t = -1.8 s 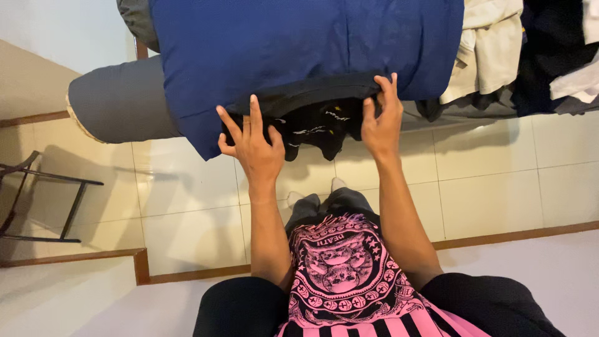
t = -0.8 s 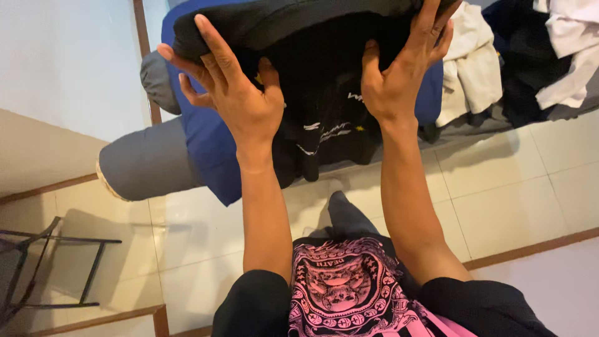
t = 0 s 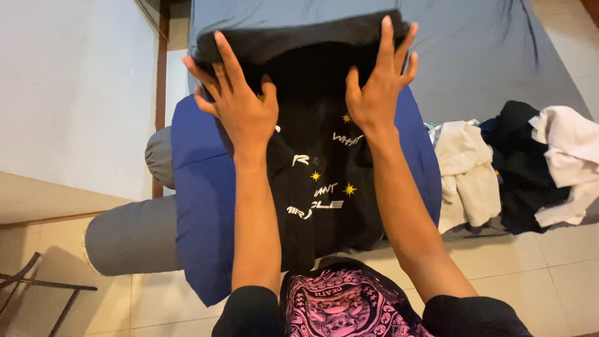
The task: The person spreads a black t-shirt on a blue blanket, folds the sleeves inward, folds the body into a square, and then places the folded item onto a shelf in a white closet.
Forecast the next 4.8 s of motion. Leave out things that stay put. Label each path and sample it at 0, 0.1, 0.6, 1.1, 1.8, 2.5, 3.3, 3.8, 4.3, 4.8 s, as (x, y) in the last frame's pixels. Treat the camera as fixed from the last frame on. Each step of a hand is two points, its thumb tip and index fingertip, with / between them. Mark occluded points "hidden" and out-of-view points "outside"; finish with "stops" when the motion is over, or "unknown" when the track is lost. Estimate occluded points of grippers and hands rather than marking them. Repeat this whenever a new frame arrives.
black printed t-shirt: (316, 150) (313, 145) (306, 143) (307, 154) (305, 144) (289, 133) (276, 126) (280, 131) (271, 131) (273, 133)
left hand: (266, 80)/(217, 39) (266, 83)/(222, 47) (263, 91)/(235, 58) (266, 106)/(250, 83) (259, 131)/(246, 121) (201, 126)/(197, 124) (168, 115)/(158, 106) (169, 128)/(151, 122) (191, 158)/(183, 145) (165, 161)/(161, 154)
right hand: (352, 69)/(390, 21) (342, 74)/(369, 29) (318, 81)/(331, 44) (314, 99)/(320, 78) (276, 114)/(278, 101) (217, 126)/(210, 120) (194, 106)/(181, 99) (193, 121)/(188, 115) (192, 137)/(187, 130) (191, 145)/(188, 142)

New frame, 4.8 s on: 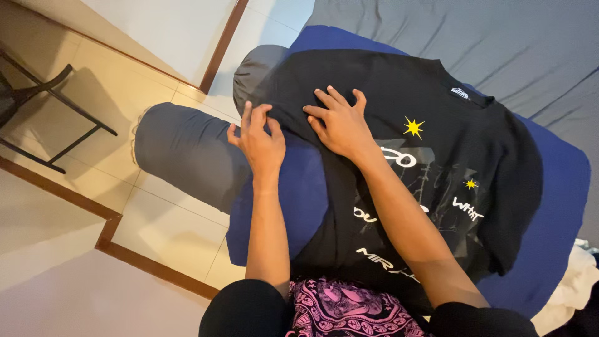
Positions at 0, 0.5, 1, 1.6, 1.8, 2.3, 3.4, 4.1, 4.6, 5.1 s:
black printed t-shirt: (419, 176) (419, 183) (416, 194) (404, 194) (403, 194) (400, 202) (396, 213) (412, 208) (424, 198) (440, 204)
left hand: (271, 119)/(270, 107) (297, 153)/(290, 141) (337, 199)/(327, 197) (285, 200)/(277, 199) (273, 199)/(266, 203) (276, 233)/(269, 230) (237, 260)/(237, 255) (286, 225)/(282, 216) (389, 227)/(392, 215) (460, 271)/(467, 261)
right hand: (312, 120)/(308, 110) (319, 151)/(304, 145) (337, 184)/(332, 182) (300, 158)/(296, 156) (300, 157)/(295, 155) (283, 230)/(277, 224) (261, 228)/(258, 224) (306, 220)/(303, 211) (402, 235)/(407, 227) (457, 279)/(468, 272)

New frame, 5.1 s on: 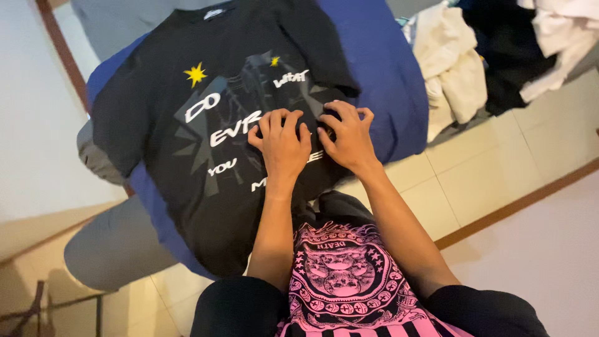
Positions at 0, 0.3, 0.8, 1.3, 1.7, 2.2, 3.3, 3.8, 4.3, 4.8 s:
black printed t-shirt: (239, 101) (245, 98) (248, 97) (249, 97) (250, 97) (253, 95) (255, 96) (252, 94) (253, 85) (253, 77)
left hand: (304, 126)/(300, 115) (342, 119)/(341, 113) (345, 112)/(347, 104) (344, 115)/(346, 106) (342, 118)/(342, 108) (347, 129)/(363, 117) (373, 106)/(375, 95) (347, 82)/(344, 82) (345, 44)/(335, 40) (337, 55)/(349, 31)
right hand: (321, 131)/(322, 120) (350, 128)/(362, 112) (354, 128)/(362, 128) (351, 132)/(361, 133) (370, 141)/(376, 141) (377, 156)/(376, 151) (398, 148)/(400, 146) (372, 115)/(379, 103) (355, 73)/(359, 64) (356, 56)/(354, 43)

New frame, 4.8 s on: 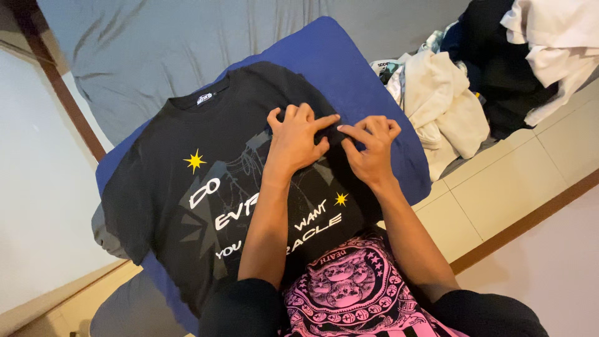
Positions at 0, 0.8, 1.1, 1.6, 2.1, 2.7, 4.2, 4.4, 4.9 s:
black printed t-shirt: (247, 174) (243, 173) (244, 171) (245, 167) (247, 169) (246, 174) (250, 182) (246, 186) (242, 200)
left hand: (326, 141)/(334, 119) (322, 151)/(320, 146) (317, 104)/(312, 100) (316, 102)/(317, 92) (319, 60)/(314, 38) (326, 73)/(315, 37) (334, 142)/(336, 124) (317, 150)/(313, 136) (271, 172)/(266, 157)
right hand: (345, 139)/(341, 129) (352, 104)/(340, 98) (338, 130)/(338, 114) (344, 139)/(337, 137) (375, 76)/(373, 63) (362, 55)/(361, 38) (360, 187)/(362, 178) (342, 199)/(344, 189) (298, 223)/(295, 212)

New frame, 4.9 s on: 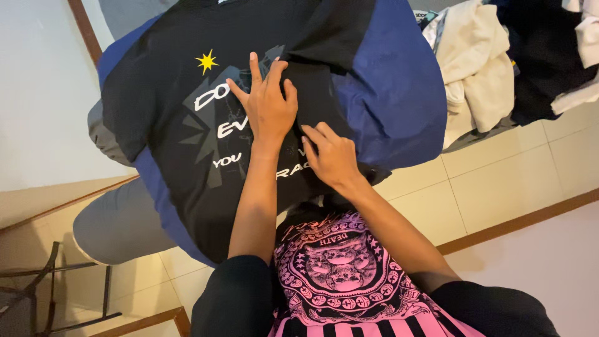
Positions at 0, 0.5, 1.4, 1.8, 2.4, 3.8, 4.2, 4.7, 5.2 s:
black printed t-shirt: (251, 101) (250, 102) (245, 106) (240, 110) (240, 113) (238, 90) (235, 89) (237, 85) (242, 81)
left hand: (287, 81)/(284, 62) (282, 96)/(277, 82) (299, 160)/(298, 153) (289, 163)/(291, 159) (274, 170)/(280, 160) (269, 104)/(261, 105) (255, 102)/(251, 101) (273, 86)/(259, 72) (295, 58)/(295, 45)
right hand: (305, 138)/(304, 127) (300, 153)/(297, 135) (313, 183)/(317, 169) (312, 213)/(315, 199) (296, 213)/(303, 202) (281, 83)/(269, 64) (259, 71)/(252, 70) (277, 76)/(264, 57) (315, 67)/(310, 49)

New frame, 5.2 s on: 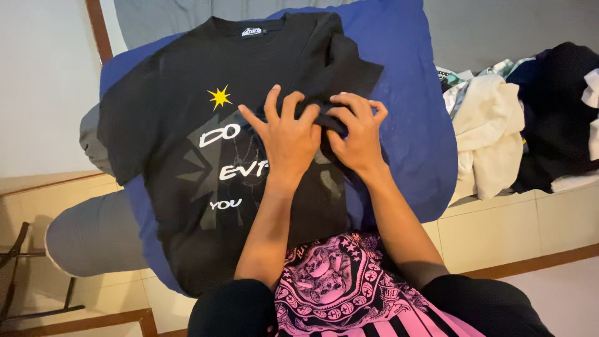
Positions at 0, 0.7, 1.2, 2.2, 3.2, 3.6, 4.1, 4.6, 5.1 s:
black printed t-shirt: (255, 136) (238, 137) (232, 137) (246, 132) (247, 134) (244, 130) (235, 134) stops
left hand: (313, 122)/(316, 111) (238, 116)/(239, 96) (232, 119)/(203, 89) (284, 18)/(273, 4) (277, 17)/outside (271, 41)/(260, 13) (248, 82)/(212, 58) (194, 99)/(187, 100) (185, 105)/(174, 96)
right hand: (332, 131)/(330, 115) (277, 64)/(253, 41) (238, 79)/(209, 46) (306, 9)/(304, 1) (299, 5)/(298, 3) (291, 32)/(287, 13) (250, 64)/(240, 51) (195, 70)/(206, 69) (169, 65)/(173, 48)

